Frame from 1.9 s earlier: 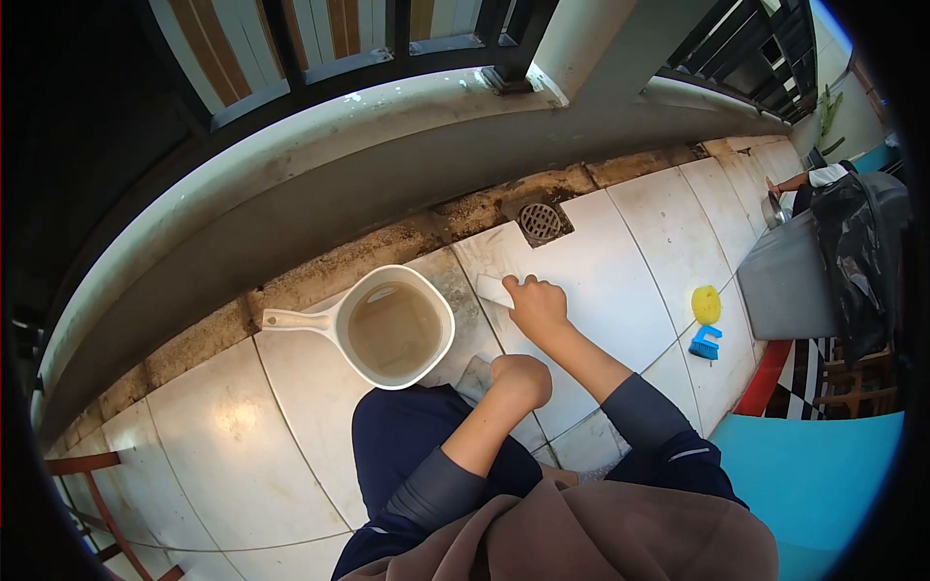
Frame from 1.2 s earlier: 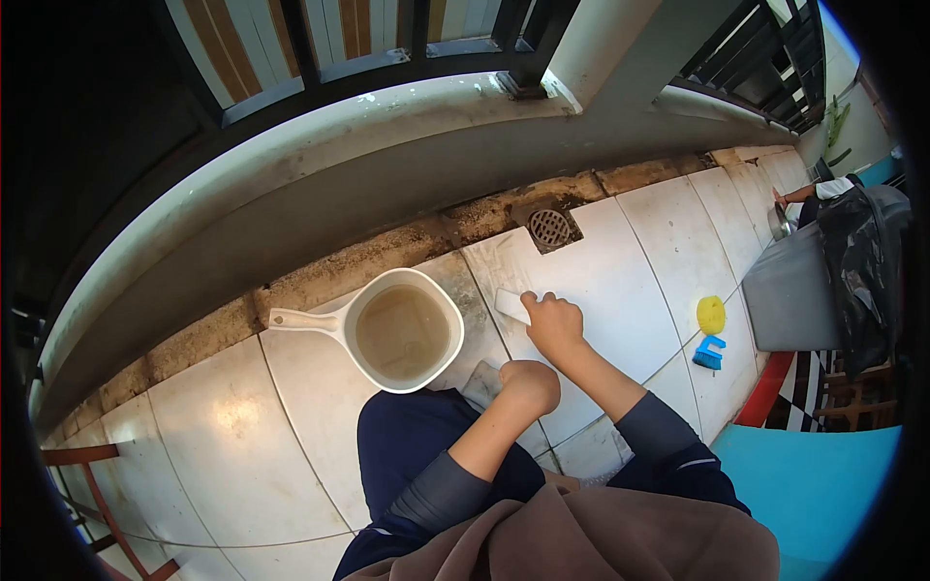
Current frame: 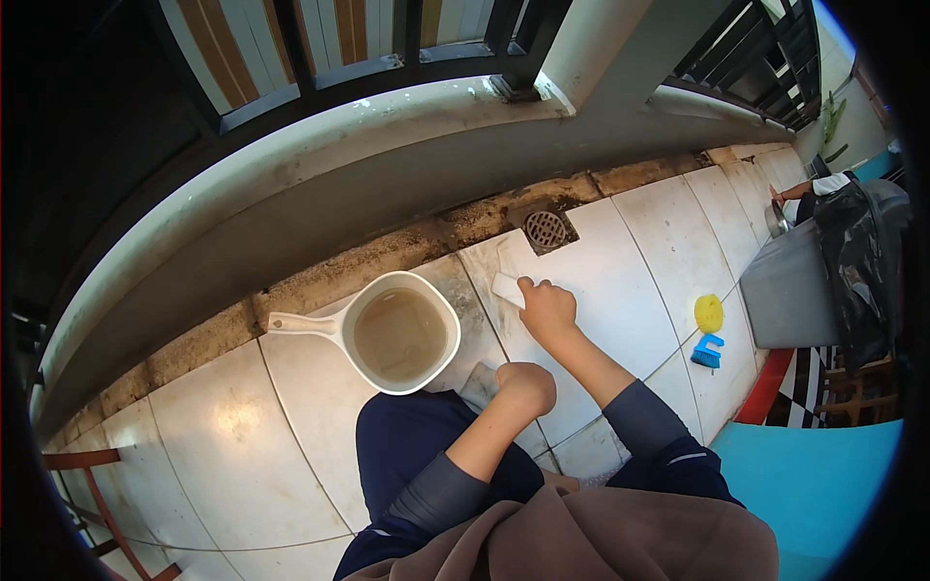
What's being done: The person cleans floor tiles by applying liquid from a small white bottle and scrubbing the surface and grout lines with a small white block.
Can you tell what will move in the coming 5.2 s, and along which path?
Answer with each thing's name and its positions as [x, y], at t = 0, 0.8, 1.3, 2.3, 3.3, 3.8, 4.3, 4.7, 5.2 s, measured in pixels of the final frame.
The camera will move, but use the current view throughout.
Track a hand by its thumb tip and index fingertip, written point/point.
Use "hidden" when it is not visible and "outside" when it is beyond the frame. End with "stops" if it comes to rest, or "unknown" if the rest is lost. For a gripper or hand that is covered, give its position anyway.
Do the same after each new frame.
white rectangular sponge block: [513, 290] [513, 289] [525, 275] [496, 252] [545, 333] [536, 297] [545, 287] [573, 344] [567, 335]
right hand: [533, 301]/[529, 289] [536, 293]/[532, 281] [545, 276]/[542, 267] [513, 264]/[511, 249] [556, 354]/[563, 331] [546, 318]/[553, 295] [555, 308]/[562, 287] [580, 367]/[591, 345] [574, 360]/[584, 338]

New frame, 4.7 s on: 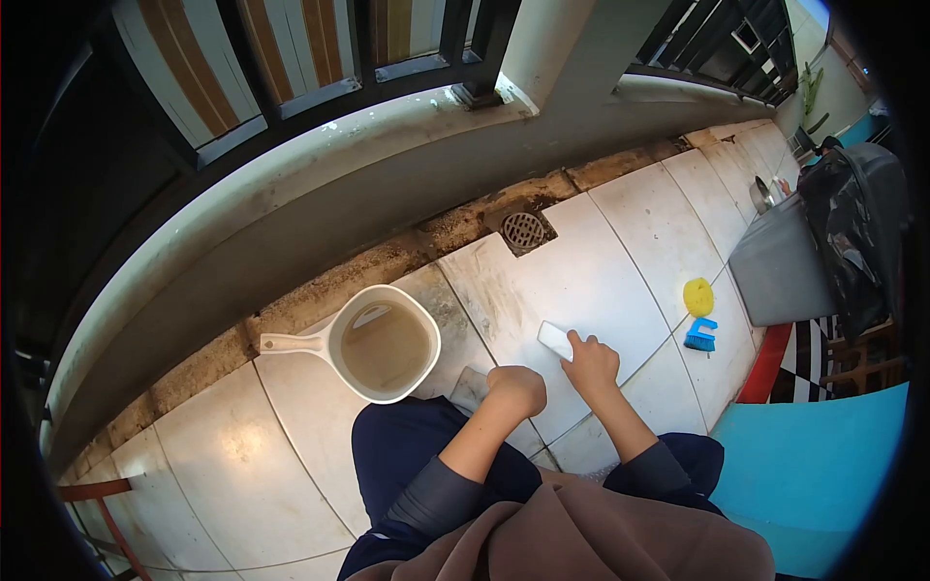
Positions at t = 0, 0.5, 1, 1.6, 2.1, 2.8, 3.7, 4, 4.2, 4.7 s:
white rectangular sponge block: [558, 341] [551, 333] [645, 425] [639, 417] [588, 423] [571, 446] [569, 442] [610, 407] [567, 443] [560, 431]
left hand: [527, 398]/[521, 401] [521, 393]/[513, 396] [535, 433]/[514, 438] [562, 497]/[551, 491] [560, 492]/[551, 489] [561, 491]/[553, 487] [560, 494]/[550, 492] stops
right hand: [567, 363]/[576, 340] [560, 356]/[569, 334] [657, 426]/[638, 427] [636, 434]/[649, 410] [588, 437]/[595, 416] [582, 456]/[587, 440] [575, 460]/[583, 441] [615, 426]/[622, 410] [577, 459]/[583, 441] [573, 445]/[574, 432]

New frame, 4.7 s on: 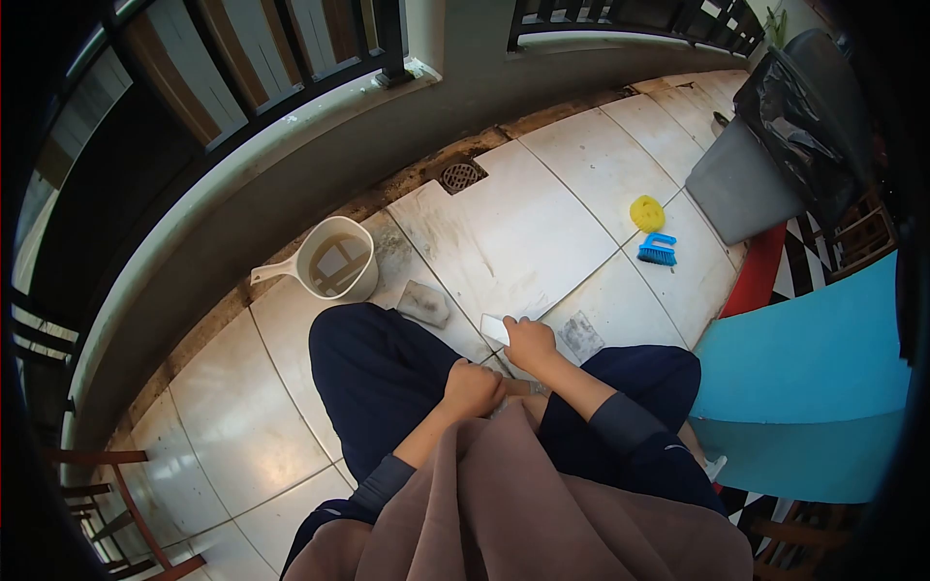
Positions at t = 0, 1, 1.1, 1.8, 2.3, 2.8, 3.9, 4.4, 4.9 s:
white rectangular sponge block: [498, 330] [452, 278] [460, 286] [516, 314] [506, 317] [472, 293] [458, 277] [449, 270] [477, 311]
right hand: [514, 344]/[514, 330] [467, 286]/[467, 277] [474, 297]/[475, 287] [539, 307]/[507, 305] [508, 330]/[511, 316] [479, 308]/[475, 289] [470, 284]/[461, 274] [458, 281]/[451, 263] [490, 326]/[481, 307]

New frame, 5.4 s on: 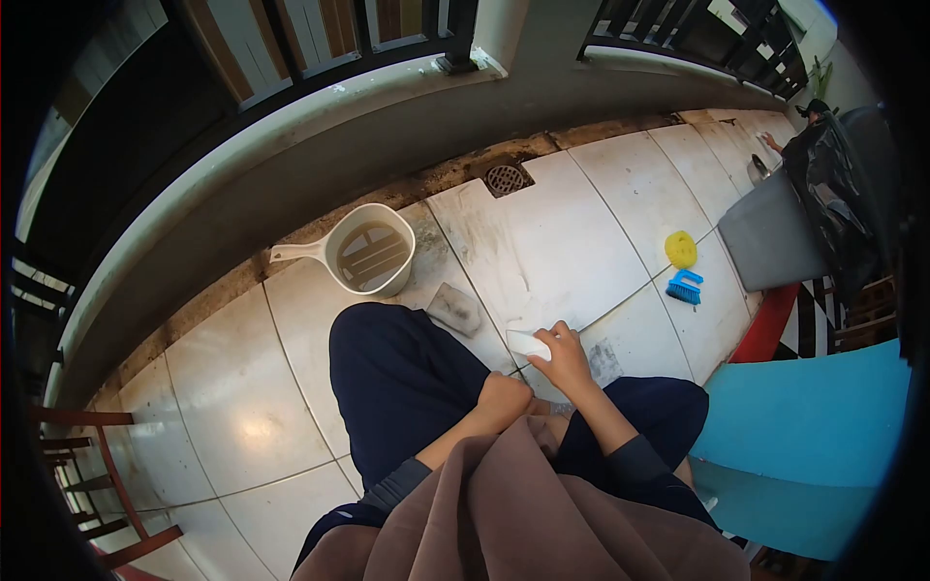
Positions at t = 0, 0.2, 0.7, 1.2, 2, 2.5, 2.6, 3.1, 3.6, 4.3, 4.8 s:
white rectangular sponge block: [529, 344] [539, 354] [522, 327] [538, 359] [556, 356] [553, 359] [554, 350] [495, 237] [525, 317] [447, 204] [488, 277]
left hand: [526, 403]/[515, 403] [529, 402]/[518, 402] [525, 405]/[513, 405] [530, 401]/[517, 403] [530, 404]/[517, 402] [529, 405]/[516, 406] [529, 406]/[516, 407] [524, 401]/[516, 402] [516, 380]/[510, 375] [514, 391]/[508, 377] [513, 387]/[508, 377]
right hand: [533, 359]/[537, 338] [544, 369]/[548, 348] [526, 341]/[531, 320] [543, 376]/[544, 359] [559, 370]/[566, 354] [554, 372]/[561, 355] [554, 365]/[563, 347] [495, 248]/[504, 230] [525, 331]/[534, 311] [448, 215]/[456, 195] [490, 291]/[496, 268]

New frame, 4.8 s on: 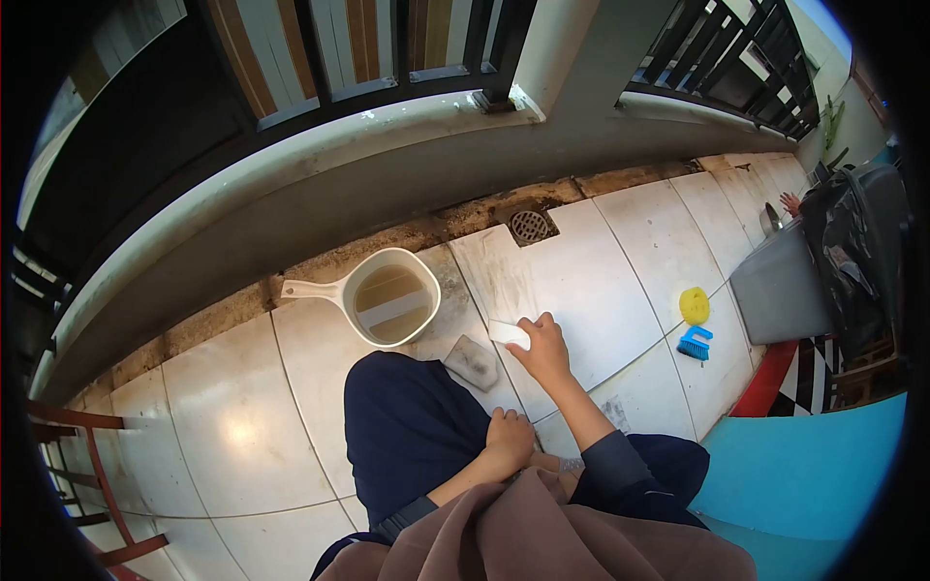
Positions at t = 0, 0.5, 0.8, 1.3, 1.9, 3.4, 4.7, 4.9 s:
white rectangular sponge block: [510, 334] [483, 277] [532, 365] [487, 269] [505, 311] [476, 240] [526, 319] [501, 253]
left hand: [526, 444]/[521, 433] [522, 440]/[522, 432] [559, 475]/[573, 469] outside [426, 564]/outside [528, 392]/[514, 395] stops
right hand: [512, 349]/[519, 326] [483, 288]/[494, 268] [530, 380]/[543, 360] [486, 279]/[496, 259] [509, 326]/[513, 304] [478, 253]/[487, 233] [528, 332]/[539, 315] [502, 264]/[513, 245]

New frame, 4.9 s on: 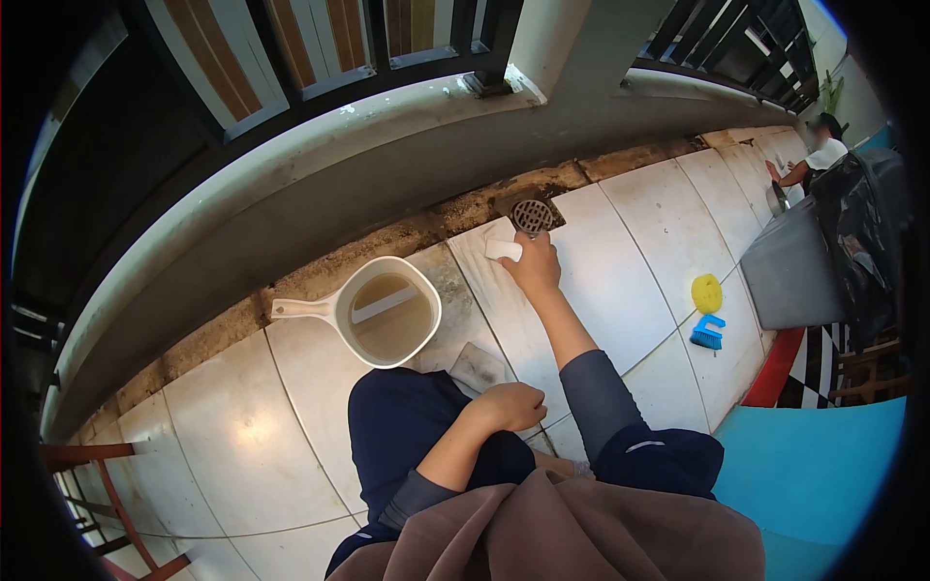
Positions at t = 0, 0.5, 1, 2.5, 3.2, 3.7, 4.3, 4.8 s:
white rectangular sponge block: [504, 251] [536, 310] [503, 236] [552, 333] [516, 232] [566, 335] [508, 224] [500, 230]
right hand: [507, 263]/[517, 242] [535, 325]/[550, 306] [503, 249]/[515, 226] [551, 350]/[565, 333] [516, 244]/[530, 224] [565, 349]/[580, 333] [508, 233]/[520, 214] [500, 240]/[510, 219]

